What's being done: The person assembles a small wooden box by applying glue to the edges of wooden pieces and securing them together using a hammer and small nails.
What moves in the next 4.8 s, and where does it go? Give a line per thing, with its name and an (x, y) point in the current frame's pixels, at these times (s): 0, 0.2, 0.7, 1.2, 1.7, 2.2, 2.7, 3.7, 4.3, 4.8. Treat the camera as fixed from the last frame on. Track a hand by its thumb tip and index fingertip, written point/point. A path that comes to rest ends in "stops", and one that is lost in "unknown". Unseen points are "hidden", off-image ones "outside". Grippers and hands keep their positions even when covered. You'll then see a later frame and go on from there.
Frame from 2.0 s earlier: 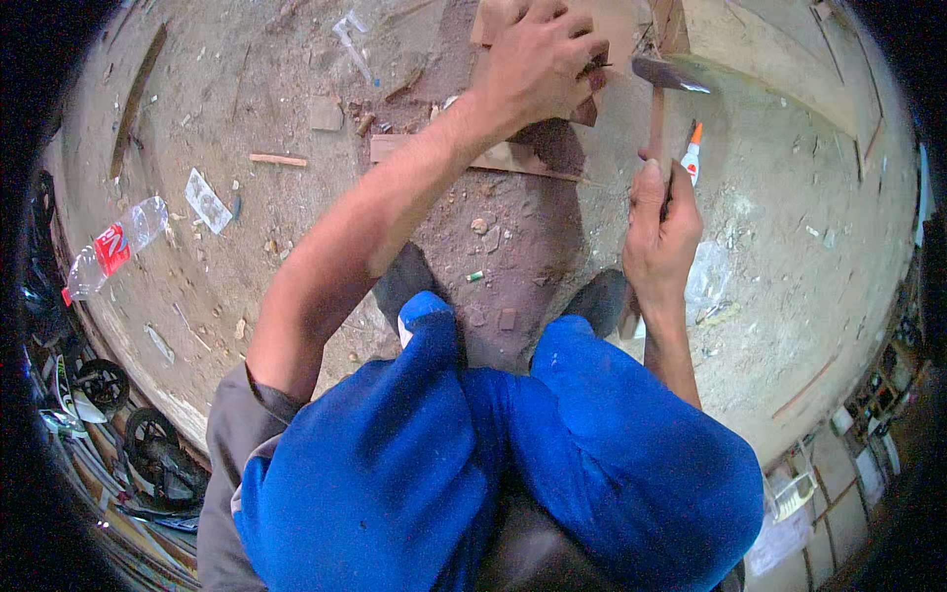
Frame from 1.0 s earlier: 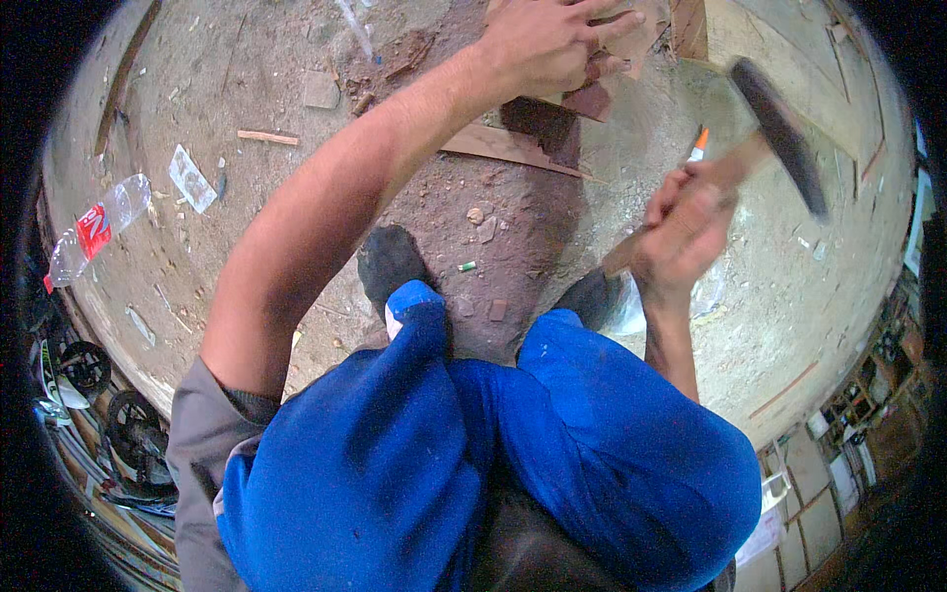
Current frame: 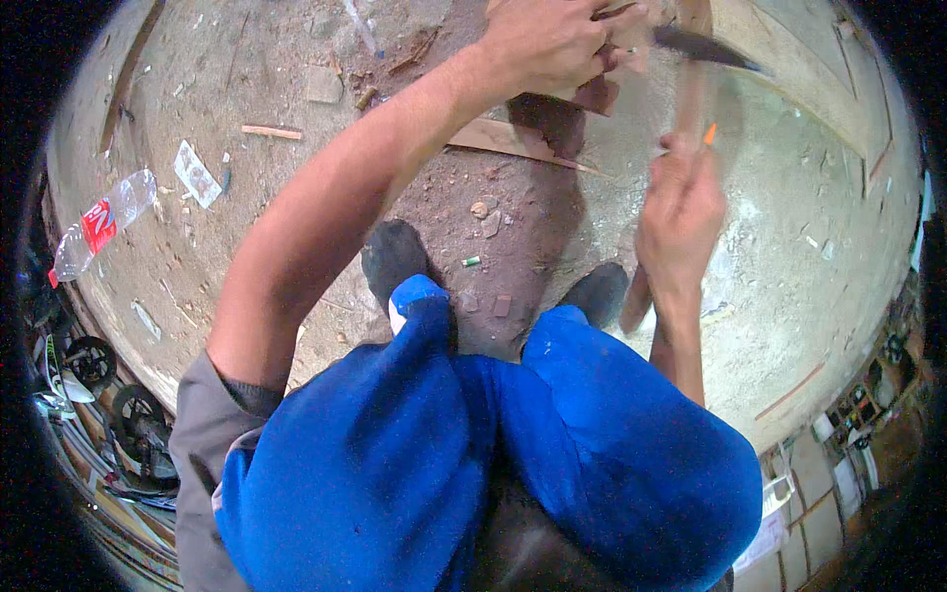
hammer with wooden handle: (687, 136) (669, 142) (665, 144) (698, 167) (730, 169) (659, 165) (690, 186) (681, 174) (653, 161) (689, 176)
small wooden box: (577, 47) (575, 50) (574, 62) (592, 52) (580, 50) (587, 54) (587, 65) (584, 61) (578, 70) (591, 72)
left hand: (617, 44)/outside (621, 50)/(639, 0) (614, 54)/(637, 6) (604, 100)/(634, 1) (590, 106)/(635, 8) (596, 105)/(642, 7) (596, 119)/(644, 15) (598, 115)/(641, 12) (588, 113)/(636, 16) (596, 125)/(655, 25)
right hand: (675, 140)/(668, 147) (659, 140)/(660, 146) (653, 134)/(658, 152) (674, 187)/(662, 162) (697, 184)/(682, 195) (645, 182)/(649, 195) (654, 193)/(655, 189) (648, 180)/(640, 191) (630, 180)/(633, 200) (646, 181)/(646, 210)

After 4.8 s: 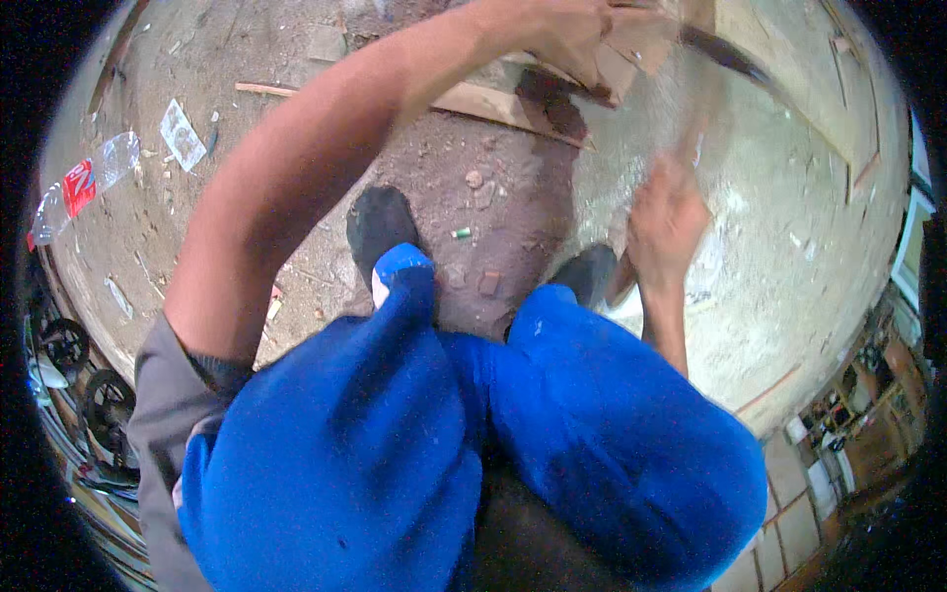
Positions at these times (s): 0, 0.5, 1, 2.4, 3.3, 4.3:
hammer with wooden handle: (687, 145) (731, 215) (736, 223) (667, 177) (652, 194) (615, 182)
small wooden box: (595, 44) (608, 67) (610, 67) (605, 64) outside outside
left hand: (597, 94)/(657, 8) (607, 99)/(665, 24) (608, 105)/(679, 27) (614, 93)/(691, 30) (539, 50)/outside outside
right hand: (645, 147)/(644, 178) (672, 189)/(658, 209) (677, 196)/(655, 213) (648, 170)/(646, 196) (633, 191)/(628, 212) (596, 187)/(597, 203)

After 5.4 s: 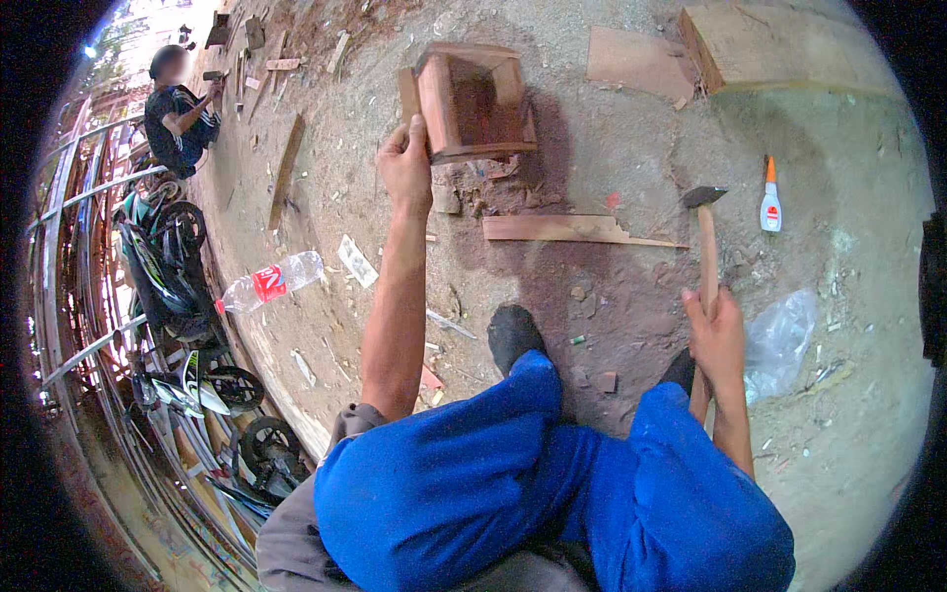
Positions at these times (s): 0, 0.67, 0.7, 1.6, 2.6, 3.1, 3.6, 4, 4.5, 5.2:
hammer with wooden handle: (709, 278) (751, 283) (750, 282) (784, 252) (703, 260) (741, 247) (714, 237) (713, 252) (712, 233) (726, 235)
small wooden box: (471, 104) (626, 124) (626, 123) (626, 134) (624, 141) (623, 142) (623, 141) (624, 146) (622, 140) (622, 135)
left hand: (422, 121)/(429, 119) (670, 191)/(669, 157) (667, 189)/(666, 155) (651, 178)/(658, 153) (652, 175)/(667, 150) (649, 173)/(662, 149) (651, 181)/(654, 155) (650, 179)/(657, 152) (655, 172)/(659, 150) (648, 177)/(666, 138)
right hand: (689, 291)/(697, 309) (737, 295)/(732, 285) (736, 294)/(730, 287) (750, 269)/(739, 266) (699, 272)/(710, 280) (710, 260)/(716, 272) (704, 251)/(712, 261) (701, 257)/(710, 274) (699, 247)/(708, 262) (707, 245)/(714, 262)

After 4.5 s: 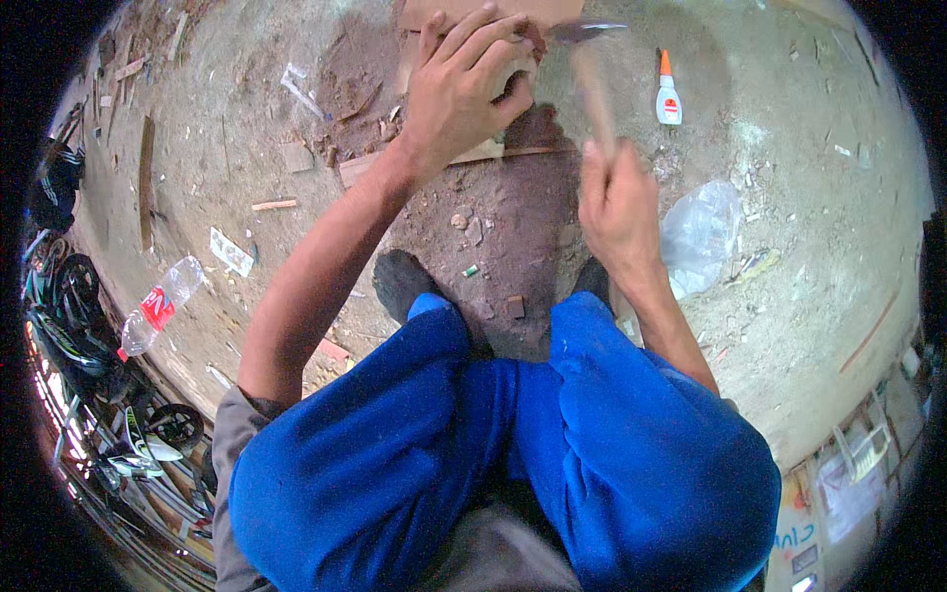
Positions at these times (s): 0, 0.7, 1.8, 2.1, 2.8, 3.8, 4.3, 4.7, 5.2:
hammer with wooden handle: (604, 130) (620, 130) (621, 118) (644, 96) (606, 84) (637, 90) stops
small wooden box: (481, 44) (481, 39) (481, 38) (483, 29) (475, 36) (474, 29) stops
left hand: (525, 74)/(528, 48) (518, 80)/(535, 34) stops
right hand: (590, 147)/(602, 162) (599, 143)/(609, 161) (603, 123)/(610, 141) (609, 102)/(618, 123) (604, 76)/(608, 104) (554, 13)/(569, 13) (552, 9)/(554, 16) (552, 10)/(574, 18) (585, 11)/(592, 1)

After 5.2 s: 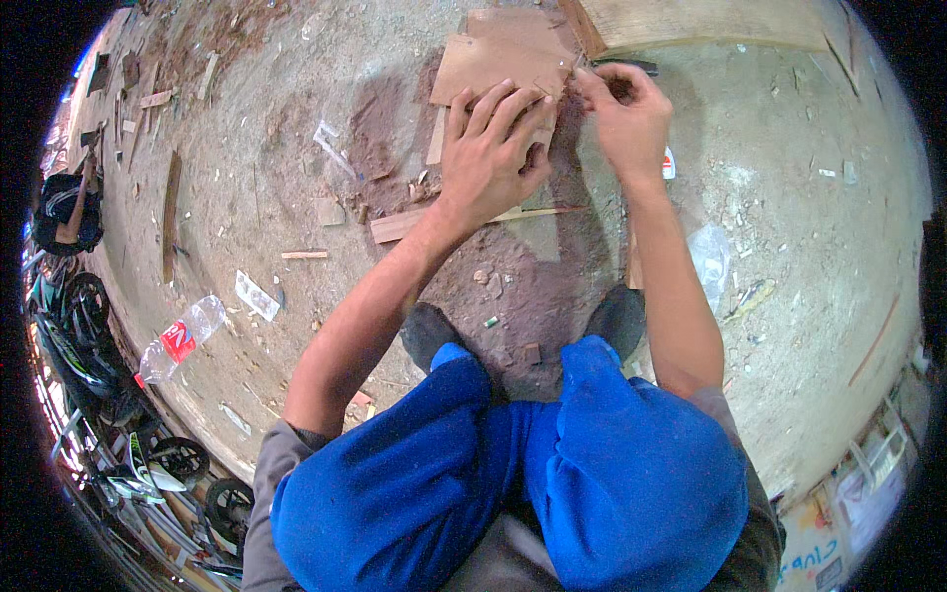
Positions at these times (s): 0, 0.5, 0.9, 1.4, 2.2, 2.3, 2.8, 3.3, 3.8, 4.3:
small wooden box: (496, 98) (493, 101) (491, 100) (492, 100) (498, 107) (499, 110) (500, 119) (503, 127) (507, 125) (519, 118)
clear plastic bag: (706, 266) (706, 266) (706, 266) (706, 266) (706, 266) (706, 266) (693, 290) (677, 295) (664, 302) (664, 302)
left hand: (535, 151)/(548, 103) (531, 152)/(526, 105) (529, 151)/(524, 109) (532, 149)/(526, 107) (439, 85)/(443, 93) (444, 94)/(448, 100) (440, 108)/(444, 107) (446, 120)/(450, 121) (452, 119)/(457, 121) (457, 117)/(464, 117)
right hand: (589, 82)/(594, 71) (560, 89)/(563, 70) (560, 101)/(567, 95) (561, 102)/(561, 112) (625, 183)/(649, 161) (630, 186)/(649, 167) (724, 280)/(724, 263) (673, 292)/(676, 285) (694, 306)/(698, 299) (517, 141)/(523, 131)

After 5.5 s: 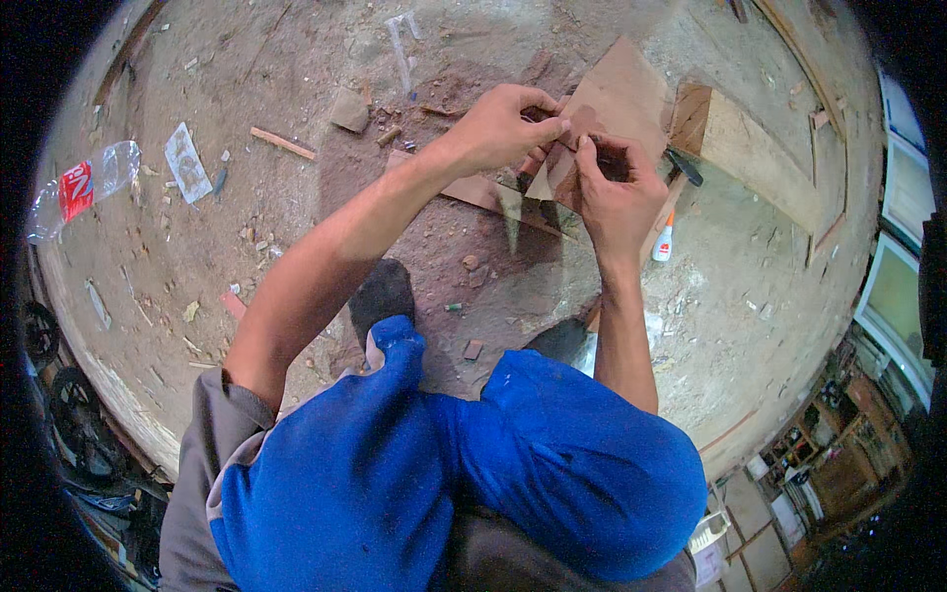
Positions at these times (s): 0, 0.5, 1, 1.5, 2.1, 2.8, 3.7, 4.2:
hammer with wooden handle: (656, 225) (656, 225) (656, 225) (656, 225) (657, 230) (696, 261) (623, 241) (651, 246)
small metal nail: (574, 142) (579, 137) (598, 140) (585, 127) (580, 121) (583, 137) (575, 132) (566, 139)
left hand: (569, 128)/(563, 128) (563, 117)/(559, 79) (591, 142)/(602, 122) (571, 126)/(587, 115) (567, 127)/(582, 110) (574, 136)/(584, 122) (552, 131)/(563, 121) (559, 139)/(566, 131)
right hand: (587, 140)/(596, 141) (592, 137)/(599, 134) (591, 143)/(600, 139) (661, 219)/(679, 218) (640, 241)/(657, 244) (671, 276)/(665, 276) (599, 276)/(612, 254) (631, 281)/(635, 268)

